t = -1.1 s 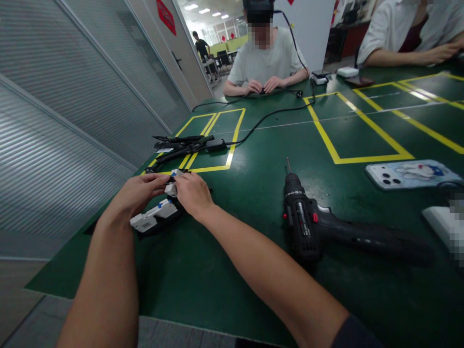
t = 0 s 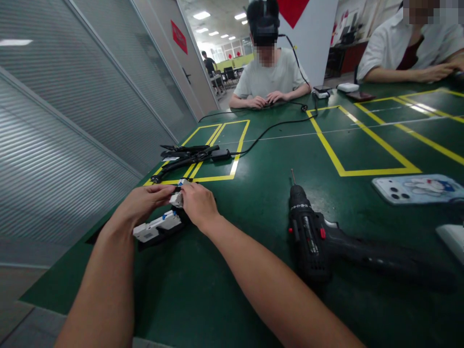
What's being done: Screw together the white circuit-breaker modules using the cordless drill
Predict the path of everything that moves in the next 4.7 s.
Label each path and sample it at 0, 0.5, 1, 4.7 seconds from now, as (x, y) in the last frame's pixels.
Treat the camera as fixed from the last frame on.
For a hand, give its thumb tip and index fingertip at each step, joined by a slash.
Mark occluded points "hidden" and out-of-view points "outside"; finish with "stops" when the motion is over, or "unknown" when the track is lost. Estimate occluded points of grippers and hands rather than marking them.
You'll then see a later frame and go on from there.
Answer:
white circuit-breaker module in black base: (179, 195) (179, 195) (179, 197) (211, 200)
small black clip: (178, 189) (178, 188) hidden (213, 195)
left hand: (177, 191)/(178, 189) (177, 192)/(177, 190) (180, 193)/(183, 191) (227, 196)/(231, 181)
right hand: (184, 193)/(182, 190) (184, 194)/(182, 191) (179, 188)/(182, 188) (214, 195)/(214, 193)

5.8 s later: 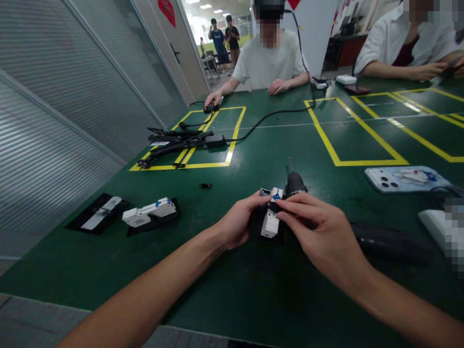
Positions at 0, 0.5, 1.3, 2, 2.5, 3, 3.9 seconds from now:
white circuit-breaker module in black base: (272, 213) (271, 213) (275, 214) (264, 205) (262, 217) (260, 229) (271, 207)
small black clip: (274, 206) (273, 207) (276, 209) (279, 219) (277, 231) (279, 229) hidden
left hand: (273, 197)/(279, 199) (270, 191)/(283, 204) (274, 200)/(286, 204) (278, 232)/(266, 182) unknown
right hand: (284, 214)/(270, 203) (292, 216)/(271, 211) (294, 217)/(279, 207) (293, 221)/(281, 218) (290, 235)/(275, 230) (293, 233)/(280, 232) (293, 214)/(275, 211)

